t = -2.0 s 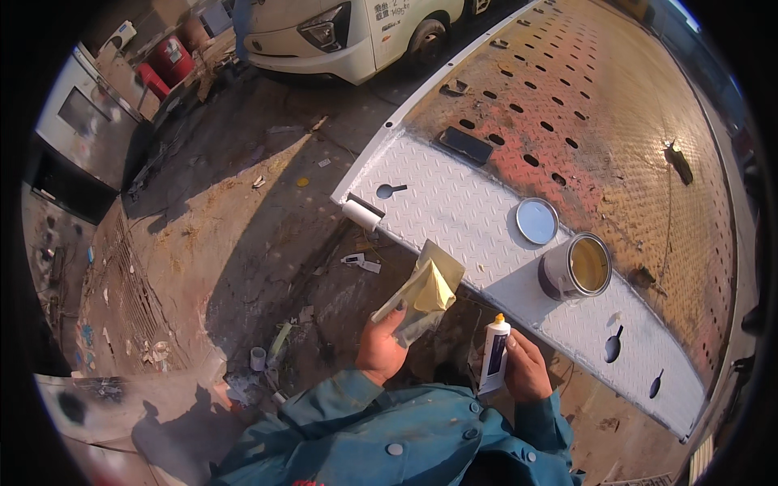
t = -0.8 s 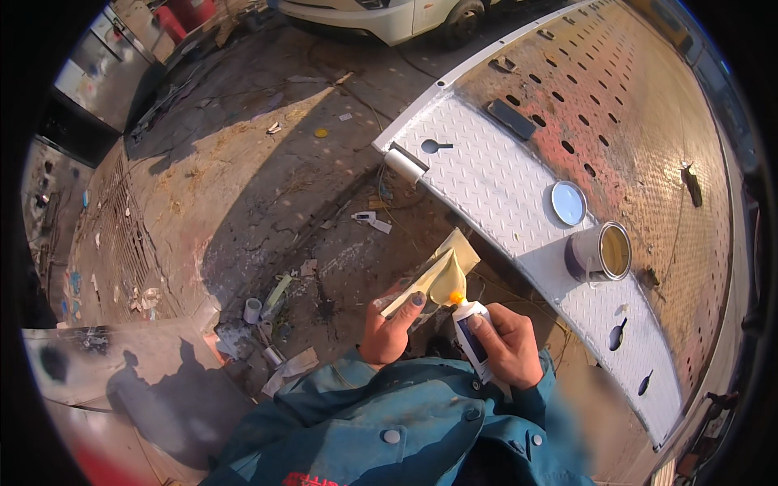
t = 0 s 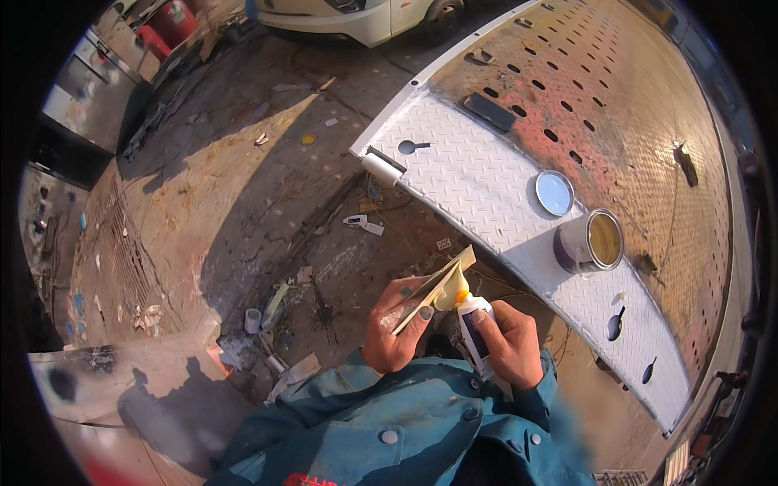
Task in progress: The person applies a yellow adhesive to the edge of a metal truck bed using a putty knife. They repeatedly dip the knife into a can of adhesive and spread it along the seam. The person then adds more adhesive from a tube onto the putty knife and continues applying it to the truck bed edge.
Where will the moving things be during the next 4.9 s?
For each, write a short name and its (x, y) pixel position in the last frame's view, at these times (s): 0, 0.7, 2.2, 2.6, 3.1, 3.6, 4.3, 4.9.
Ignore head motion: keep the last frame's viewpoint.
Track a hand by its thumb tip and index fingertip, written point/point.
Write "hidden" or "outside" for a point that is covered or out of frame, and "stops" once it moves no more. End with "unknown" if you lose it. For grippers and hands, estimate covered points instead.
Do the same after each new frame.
white tube with orange nozzle: (478, 333) (577, 332) (565, 315) (559, 313) (580, 303) (592, 304) stops
metal scraper loaded with yellow putty: (432, 295) (453, 280) (532, 282) (524, 277) (516, 280) (531, 302) (510, 387) (507, 408)
flat rectangular putty scraper: (458, 264) (481, 248) (561, 252) (550, 246) (542, 248) (564, 279) (555, 385) (569, 425)
left hand: (428, 308)/(437, 290) (438, 279)/(449, 260) (526, 275)/(530, 265) (507, 271)/(519, 261) (501, 274)/(515, 264) (525, 287)/(535, 285) (509, 370)/(521, 373) (498, 405)/(514, 395)
right hand: (476, 314)/(477, 321) (586, 330)/(582, 319) (569, 319)/(571, 308) (567, 313)/(567, 304) (591, 297)/(587, 305) (590, 319)/(585, 307) (556, 394)/(546, 380) (573, 448)/(577, 420)

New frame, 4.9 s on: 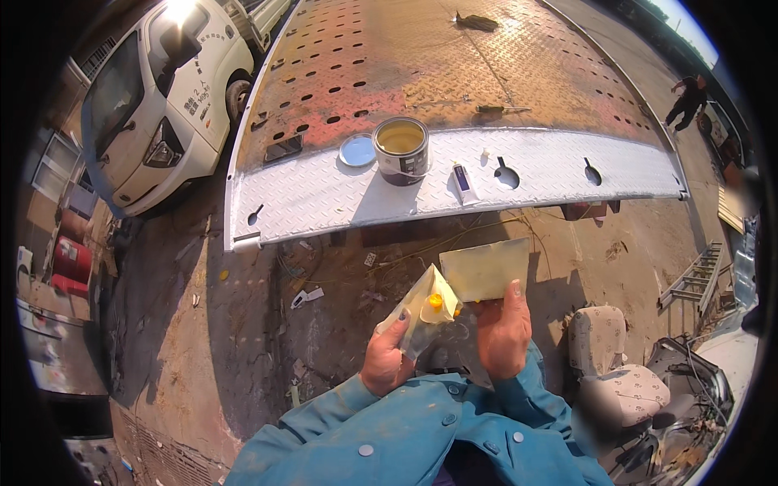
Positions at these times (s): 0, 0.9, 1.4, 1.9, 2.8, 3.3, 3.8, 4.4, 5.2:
metal scraper loaded with yellow putty: (422, 310) (428, 309) (442, 312) (431, 294) (450, 308) (431, 296) (441, 291) (446, 309) (434, 297)
flat rectangular putty scraper: (485, 271) (516, 312) (490, 314) (487, 317) (498, 302) (468, 303) (455, 313) (491, 288) (492, 304)
left hand: (402, 313)/(423, 297) (405, 310)/(426, 292) (419, 309)/(444, 293) (406, 298)/(427, 281) (412, 302)/(444, 289) (396, 304)/(431, 287) (433, 326)/(438, 290) (403, 305)/(441, 292) (407, 322)/(421, 288)
right hand: (516, 283)/(491, 261) (537, 307)/(522, 294) (490, 325)/(493, 305) (496, 333)/(489, 317) (496, 315)/(495, 286) (473, 335)/(452, 320) (471, 328)/(460, 307) (498, 313)/(498, 280) (503, 313)/(493, 297)

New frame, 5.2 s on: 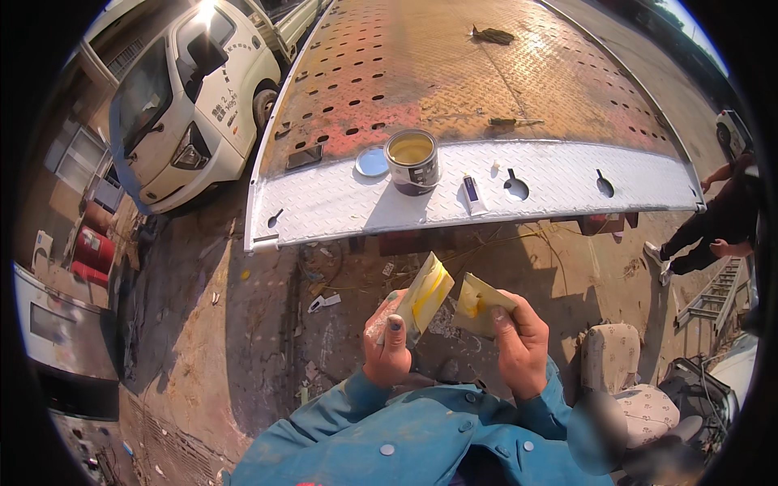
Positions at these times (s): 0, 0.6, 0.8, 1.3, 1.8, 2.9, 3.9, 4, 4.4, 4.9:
metal scraper loaded with yellow putty: (424, 295) (437, 299) (418, 289) (440, 308) (430, 282) (446, 302) (378, 287) (381, 297) (333, 284) (267, 279)
flat rectangular putty scraper: (483, 306) (442, 327) (445, 337) (490, 318) (464, 327) (495, 301) (450, 295) (446, 258) (374, 263) (299, 263)
left hand: (395, 315)/(415, 288) (420, 324)/(434, 291) (386, 307)/(409, 279) (394, 300)/(438, 291) (390, 290)/(426, 273) (403, 293)/(445, 284) (344, 303)/(376, 283) (335, 299)/(376, 284) (294, 288)/(337, 277) (250, 299)/(271, 275)
right hand: (493, 316)/(483, 299) (461, 344)/(448, 326) (473, 348)/(455, 333) (491, 326)/(486, 299) (482, 348)/(466, 331) (511, 320)/(499, 293) (460, 313)/(445, 287) (454, 289)/(450, 254) (390, 290)/(360, 263) (311, 267)/(298, 256)

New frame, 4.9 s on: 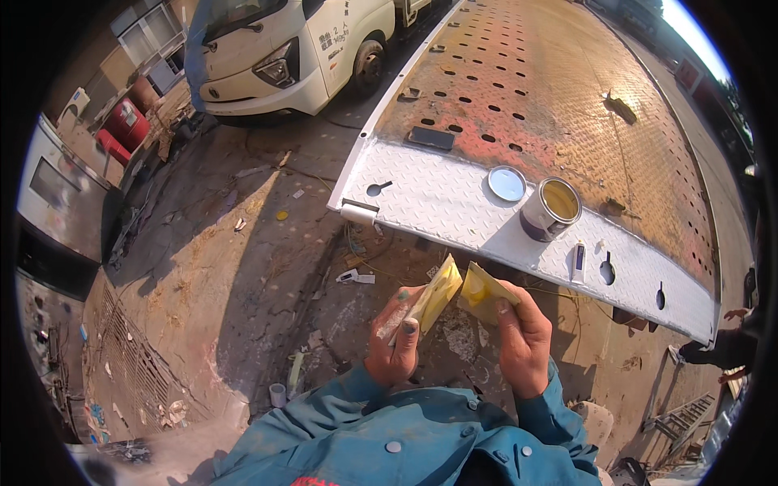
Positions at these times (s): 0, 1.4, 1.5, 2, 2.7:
metal scraper loaded with yellow putty: (434, 295) (281, 248) (282, 246) (219, 221) (214, 162)
flat rectangular putty scraper: (485, 295) (316, 242) (311, 232) (242, 192) (218, 156)
left hand: (411, 316)/(428, 286) (261, 266)/(282, 251) (263, 265)/(281, 252) (198, 235)/(218, 226) (198, 171)/(214, 170)
right hand: (498, 307)/(488, 288) (338, 257)/(308, 243) (336, 243)/(307, 227) (251, 195)/(240, 186) (223, 171)/(205, 164)

